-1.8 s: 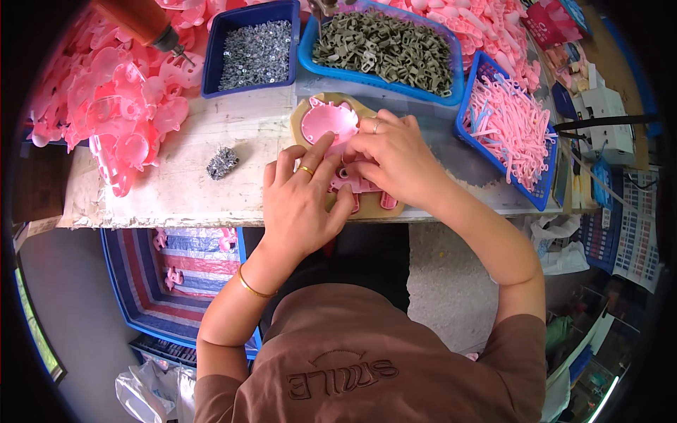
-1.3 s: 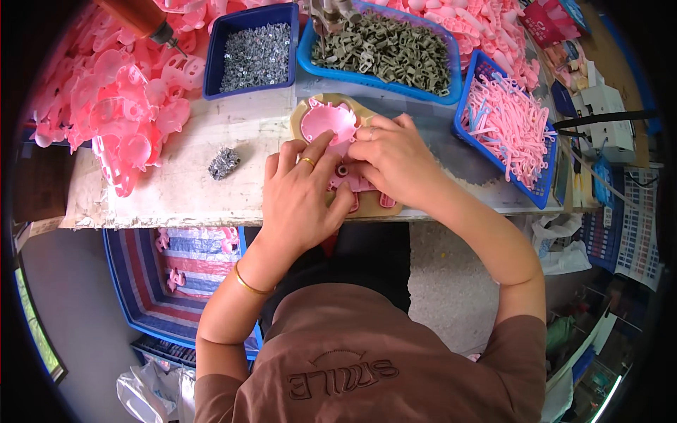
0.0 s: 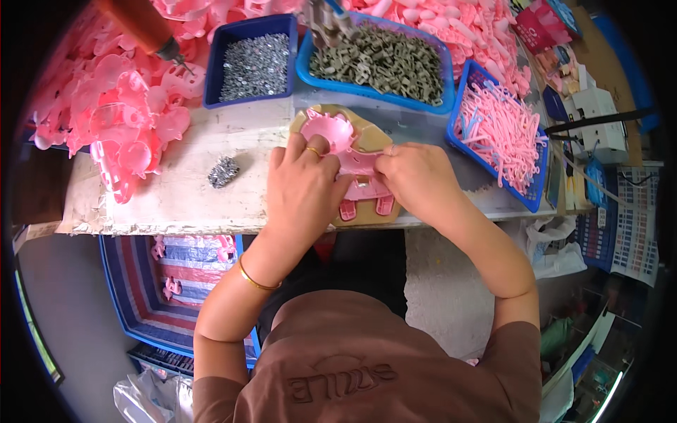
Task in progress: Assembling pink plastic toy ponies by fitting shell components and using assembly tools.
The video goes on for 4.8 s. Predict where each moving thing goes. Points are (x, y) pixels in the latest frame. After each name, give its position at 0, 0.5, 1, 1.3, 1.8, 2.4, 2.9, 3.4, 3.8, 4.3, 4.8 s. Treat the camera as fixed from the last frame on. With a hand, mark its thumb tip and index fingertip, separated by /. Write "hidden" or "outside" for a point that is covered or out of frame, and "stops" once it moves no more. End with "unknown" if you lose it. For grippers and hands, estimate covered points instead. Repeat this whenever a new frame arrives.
pink pony body shell: (351, 164) (340, 165) (340, 165) (340, 165) (340, 165) (359, 185) (358, 160) (359, 161) (359, 157) (366, 183) (350, 164)
orange electric screwdriver: (140, 21) (142, 23) (244, 0) (258, 9) (336, 17) (376, 36) (457, 75) (458, 83) (444, 87) (201, 10) (95, 46)
black pneumatic screwdriver with blue hose: (326, 17) (326, 17) (326, 17) (326, 17) (326, 17) (326, 17) (326, 17) (326, 17) (326, 17) (326, 17) outside
left hand: (342, 176)/(331, 172) (278, 135)/(272, 135) (273, 83)/(262, 76) (259, 70)/(257, 64) (324, 165)/(312, 154) (349, 195)/(337, 175) (379, 213)/(377, 177) (380, 212)/(376, 176) (380, 209)/(377, 173) (358, 216)/(356, 196) (341, 212)/(342, 190)

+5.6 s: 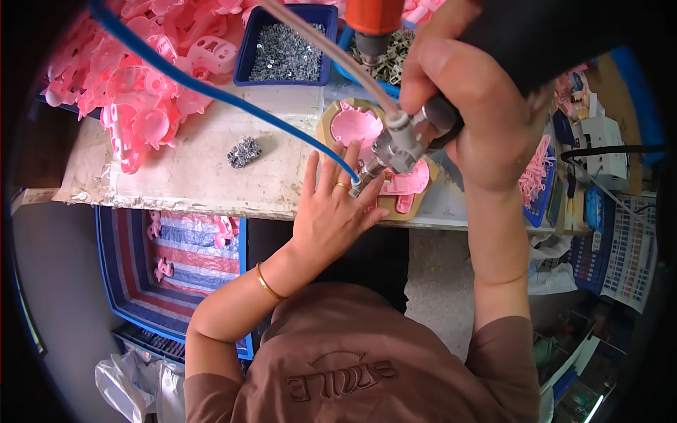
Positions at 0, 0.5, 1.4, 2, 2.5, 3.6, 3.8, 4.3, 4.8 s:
pink pony body shell: (372, 159) (349, 161) (166, 260) stops
pink pony body shell: hidden hidden hidden hidden hidden (126, 124) (179, 123) (384, 161) (369, 158)
black pneumatic screwdriver with blue hose: (450, 106) outside outside stops
small pink pony leg: hidden hidden (430, 100) (388, 179) (406, 178) (404, 200) stops
small pink pony leg: hidden hidden hidden hidden (440, 99) (361, 178) (369, 201) stops
left hand: (380, 213)/(381, 174) (359, 204)/(361, 185) (315, 216)/(329, 166) (369, 220)/(389, 203) (392, 219)/(406, 198) (141, 139)/(138, 143) (155, 188)/(163, 187) (353, 203)/(337, 129) (362, 204)/(358, 142)

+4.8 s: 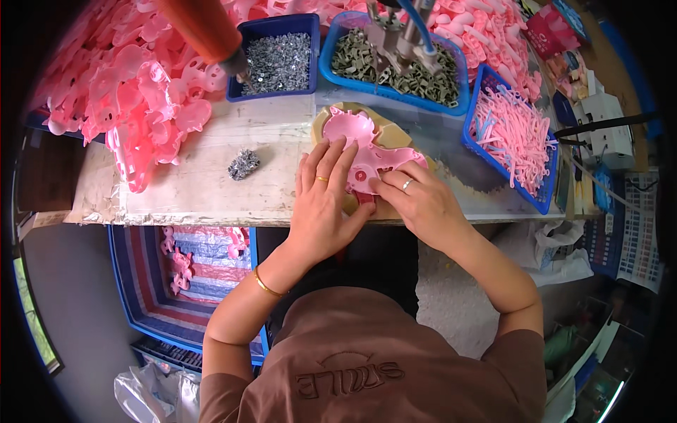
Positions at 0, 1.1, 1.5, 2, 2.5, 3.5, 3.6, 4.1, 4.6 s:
small grey-green clip: hidden (389, 137) (391, 153) (402, 164) (394, 170) (386, 170) stops
thin pink link rod: hidden hidden hidden (530, 108) (430, 154) (425, 169) (424, 170) (419, 182) (397, 179)
left hand: (364, 206)/(353, 144) (380, 152)/(378, 133) (384, 153)/(392, 145) (393, 153)/(407, 148) (390, 180)/(394, 158) (377, 173)/(391, 165) (376, 170)/(389, 166) (377, 171)/(382, 170) (374, 172)/(379, 173)
right hand: (392, 200)/(376, 184) (403, 148)/(402, 133) (491, 130)/(496, 130) (522, 120)/(523, 110) (417, 176)/(410, 164) (411, 175)/(409, 166) (410, 176)/(410, 168) (403, 187)/(406, 178) (393, 182)/(408, 179)

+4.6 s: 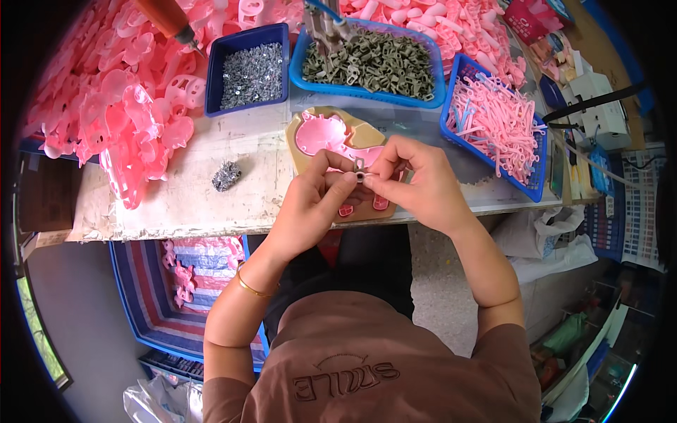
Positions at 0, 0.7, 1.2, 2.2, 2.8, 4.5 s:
small grey-green clip: (360, 171) (361, 172) (343, 172) (340, 177) (341, 177) hidden
thin pink link rod: (372, 178) (384, 189) hidden hidden hidden (365, 173)
left hand: (348, 173)/(355, 174) (346, 170)/(354, 172) (303, 173)/(300, 149) (336, 195)/(329, 167) (342, 192)/(331, 164) (339, 176)/(324, 167)
right hand: (368, 182)/(383, 178) (368, 180)/(398, 167) (355, 175)/(361, 162) (355, 178)/(358, 175) (360, 183)/(356, 175) (398, 180)/(393, 155)

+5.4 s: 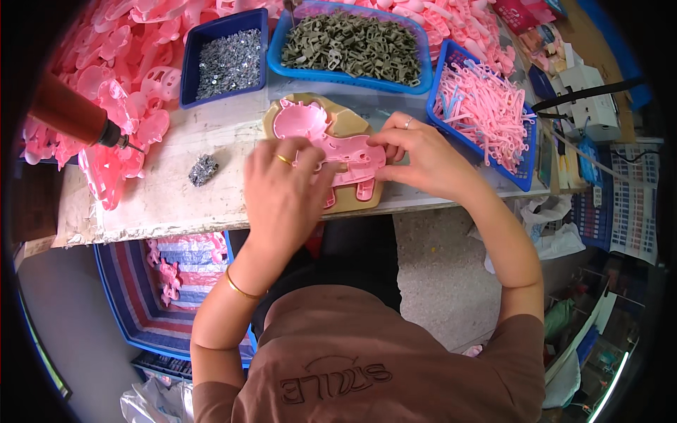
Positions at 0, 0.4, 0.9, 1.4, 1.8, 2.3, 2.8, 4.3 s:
pink pony body shell: (330, 149) (330, 151) (326, 151) (298, 153) (278, 149) (278, 149) (278, 149) (297, 152)
orange electric screwdriver: (66, 111) (66, 111) (66, 111) (66, 111) (63, 70) outside outside (379, 21)
thin pink link rod: (349, 161) (351, 161) (345, 160) (341, 160) (338, 161) (332, 162) stops
left hand: (330, 174)/(322, 164) (330, 180)/(325, 159) (333, 181)/(320, 155) (326, 175)/(313, 151) (254, 146)/(249, 141) (256, 76)/(249, 69) (238, 69)/(229, 73) (334, 187)/(324, 153)
right hand: (379, 177)/(370, 144) (378, 175)/(370, 151) (366, 163)/(368, 157) (312, 141)/(299, 117) unknown

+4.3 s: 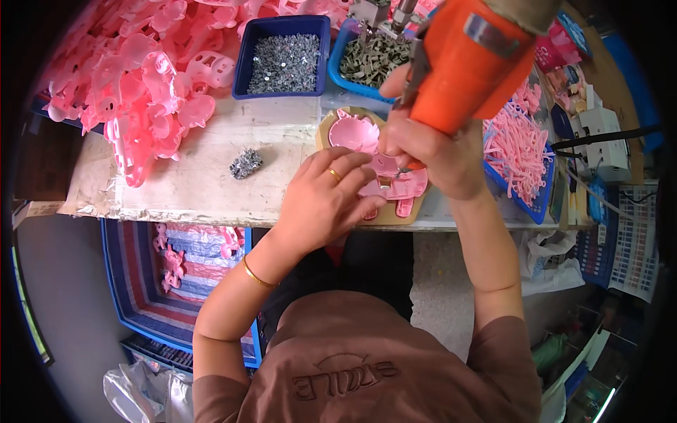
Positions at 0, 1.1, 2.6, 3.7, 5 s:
orange electric screwdriver: (465, 69) (462, 97) (455, 88) (132, 1) (132, 1)
black pneumatic screwdriver with blue hose: (391, 13) hidden hidden outside (413, 96)
left hand: (376, 201)/(373, 168) (388, 205)/(392, 176) (388, 207)/(395, 178) (362, 223)/(376, 208) (373, 217)/(379, 187)
right hand: (392, 123)/(381, 85) (407, 132)/(410, 112) (405, 128)/(405, 102) unknown

